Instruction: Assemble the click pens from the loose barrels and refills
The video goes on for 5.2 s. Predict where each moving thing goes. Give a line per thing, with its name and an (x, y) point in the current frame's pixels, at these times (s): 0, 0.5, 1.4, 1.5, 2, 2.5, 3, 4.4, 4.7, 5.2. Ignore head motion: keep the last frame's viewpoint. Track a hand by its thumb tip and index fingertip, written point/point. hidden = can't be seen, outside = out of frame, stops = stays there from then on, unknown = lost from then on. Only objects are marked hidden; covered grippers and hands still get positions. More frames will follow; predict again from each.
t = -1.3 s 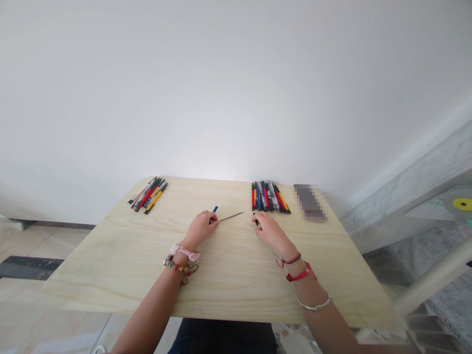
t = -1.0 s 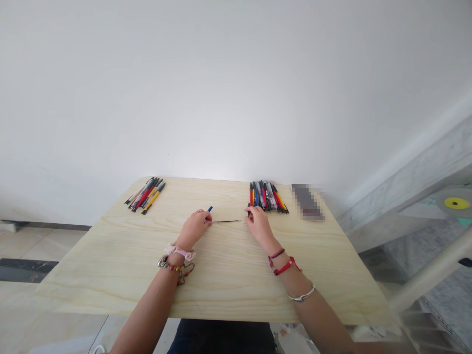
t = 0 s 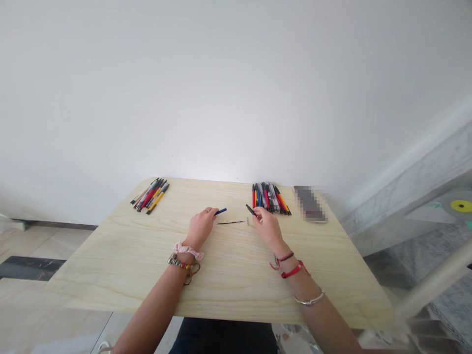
black pen grip section: (251, 211) (252, 216) (250, 214) (251, 215) (250, 212) (251, 212) (250, 213) (251, 215) (250, 216) (241, 220)
left hand: (215, 216)/(218, 210) (219, 216)/(221, 212) (220, 215)/(222, 216) (220, 215)/(223, 216) (222, 216)/(224, 218) (222, 216)/(224, 218) (225, 217)/(227, 219) (220, 215)/(223, 217) (221, 216)/(224, 218) (227, 219)/(230, 218)
right hand: (255, 216)/(251, 210) (254, 218)/(251, 217) (254, 216)/(249, 218) (254, 216)/(249, 217) (251, 216)/(246, 217) (252, 215)/(246, 216) (250, 217)/(244, 218) (255, 216)/(252, 216) (255, 217)/(251, 216) (247, 221)/(244, 220)

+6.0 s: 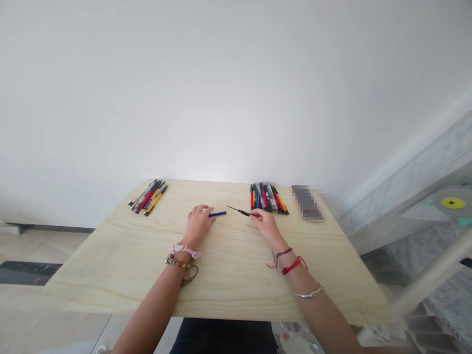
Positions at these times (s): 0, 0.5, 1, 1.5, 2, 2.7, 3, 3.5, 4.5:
blue pen barrel: (215, 214) (215, 210) (218, 212) (225, 216) (227, 218) (228, 218) (230, 220) stops
left hand: (214, 214)/(214, 208) (211, 211)/(212, 211) (214, 213)/(216, 212) (219, 216)/(222, 217) (221, 218)/(224, 218) (222, 217)/(225, 218) (225, 221)/(226, 221) stops
right hand: (250, 215)/(248, 214) (254, 215)/(251, 213) (252, 216)/(249, 215) (249, 216)/(245, 216) (250, 215)/(246, 216) (250, 215)/(248, 215) (250, 215)/(249, 216) (249, 217)/(251, 226) (248, 217)/(250, 219)

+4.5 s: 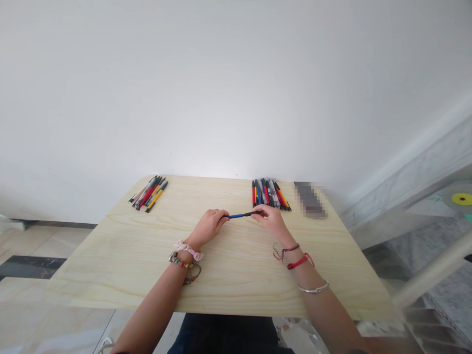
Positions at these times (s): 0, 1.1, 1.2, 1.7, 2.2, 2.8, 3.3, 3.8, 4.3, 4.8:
blue pen barrel: (233, 216) (231, 218) (231, 219) (231, 218) (229, 220) (228, 216) (229, 207) (227, 208) (230, 211) (232, 212)
left hand: (229, 217)/(230, 218) (230, 220)/(230, 219) (230, 220)/(230, 220) (229, 220)/(229, 220) (230, 220)/(231, 219) (229, 216)/(228, 207) (214, 203)/(223, 201) (212, 205)/(220, 203) (215, 211)/(221, 208) (218, 209)/(224, 210)
right hand: (250, 214)/(252, 215) (250, 218)/(250, 216) (251, 213)/(252, 221) (249, 218)/(248, 217) (251, 217)/(248, 216) (251, 210)/(253, 221) (252, 212)/(251, 212) (252, 216)/(251, 214) (253, 215)/(253, 213) (258, 207)/(256, 204)

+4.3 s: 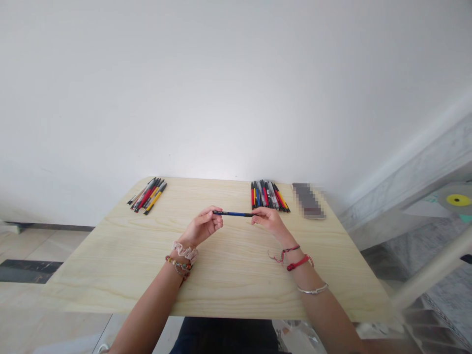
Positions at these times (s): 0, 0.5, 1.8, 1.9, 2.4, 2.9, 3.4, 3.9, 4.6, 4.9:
blue pen barrel: (229, 213) (231, 214) (277, 195) stops
yellow pen barrel: (153, 203) (153, 203) (153, 203) (153, 203) (156, 197) (191, 203) (229, 219) (231, 221) (240, 233) (233, 238)
black pen grip section: (163, 188) (163, 188) (163, 188) (163, 188) (163, 188) (206, 196) (245, 220) (246, 220) (254, 225) (253, 224)
left hand: (214, 213)/(220, 210) (217, 211)/(223, 213) (218, 212)/(220, 211) (203, 206)/(203, 204) (157, 203)/(156, 201) (185, 207)/(186, 205) (223, 220)/(225, 219) (227, 221)/(227, 222) (238, 236)/(239, 243) (239, 240)/(239, 246)
right hand: (252, 217)/(252, 214) (257, 209)/(255, 205) (278, 190)/(277, 194) (277, 191)/(275, 193) (250, 223)/(247, 227) (250, 224)/(249, 230) (255, 218)/(255, 221) (252, 221)/(251, 219) (255, 217)/(261, 230) (255, 221)/(256, 228)

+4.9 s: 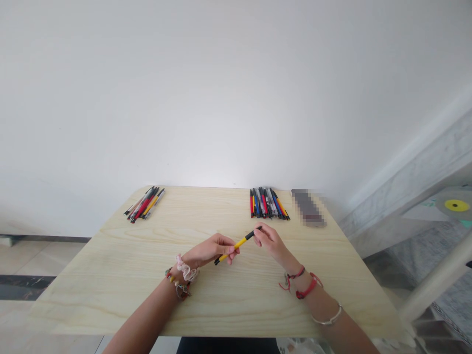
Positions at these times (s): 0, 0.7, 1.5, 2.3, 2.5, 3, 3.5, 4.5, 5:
yellow pen barrel: (232, 249) (231, 249) (229, 247) (228, 247) (222, 246) (221, 230) (220, 228) (209, 220) (209, 226)
black pen grip section: (252, 233) (253, 233) (250, 231) (255, 230) (264, 222) (257, 225) (255, 227) (255, 232) (263, 225)
thin pen refill: hidden hidden hidden (244, 235) (249, 227) (245, 225) (243, 227) (233, 226) (234, 221)
left hand: (238, 250)/(239, 256) (238, 247)/(239, 254) (236, 241)/(237, 249) (233, 242)/(237, 245) (227, 238)/(235, 234) (230, 228)/(229, 228) (230, 228)/(230, 229) (218, 221)/(217, 227) (218, 219)/(216, 224)
right hand: (255, 229)/(256, 237) (254, 232)/(252, 231) (255, 227)/(254, 230) (255, 230)/(256, 228) (264, 222)/(264, 220) (259, 224)/(259, 222) (255, 228)/(256, 225) (252, 233)/(250, 228) (259, 225)/(259, 220)

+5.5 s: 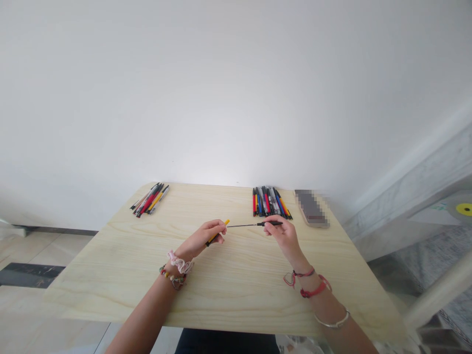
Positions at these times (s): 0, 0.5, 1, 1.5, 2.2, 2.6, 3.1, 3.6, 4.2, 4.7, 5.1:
yellow pen barrel: (218, 233) (216, 234) (216, 230) (216, 227) (218, 228) (223, 232) (225, 234) (219, 227) (213, 225) stops
black pen grip section: (270, 223) (282, 217) (265, 226) (266, 220) (257, 228) (262, 228) (264, 225) (261, 224) (254, 219) (256, 219) (252, 214)
thin pen refill: (243, 225) (240, 224) (239, 224) (239, 221) (240, 222) (246, 223) (250, 224) (248, 222) (239, 219) (231, 215) (232, 215)
small metal spring: hidden (256, 222) (253, 225) (254, 220) (251, 223) hidden hidden hidden (247, 218) (250, 218) (244, 224)
left hand: (228, 226)/(225, 232) (225, 227)/(222, 232) (225, 224)/(223, 229) (225, 222)/(223, 227) (226, 222)/(225, 227) (232, 226)/(230, 231) (234, 228)/(233, 232) (228, 222)/(227, 225) (222, 217)/(222, 220) stops
right hand: (265, 223)/(265, 221) (278, 215)/(274, 214) (260, 222)/(256, 224) (261, 223)/(261, 216) (254, 227)/(251, 223) (257, 223)/(256, 222) (260, 222)/(263, 220) (255, 221)/(257, 219) (247, 216)/(248, 216) (249, 218)/(252, 220) (245, 223)/(248, 224)

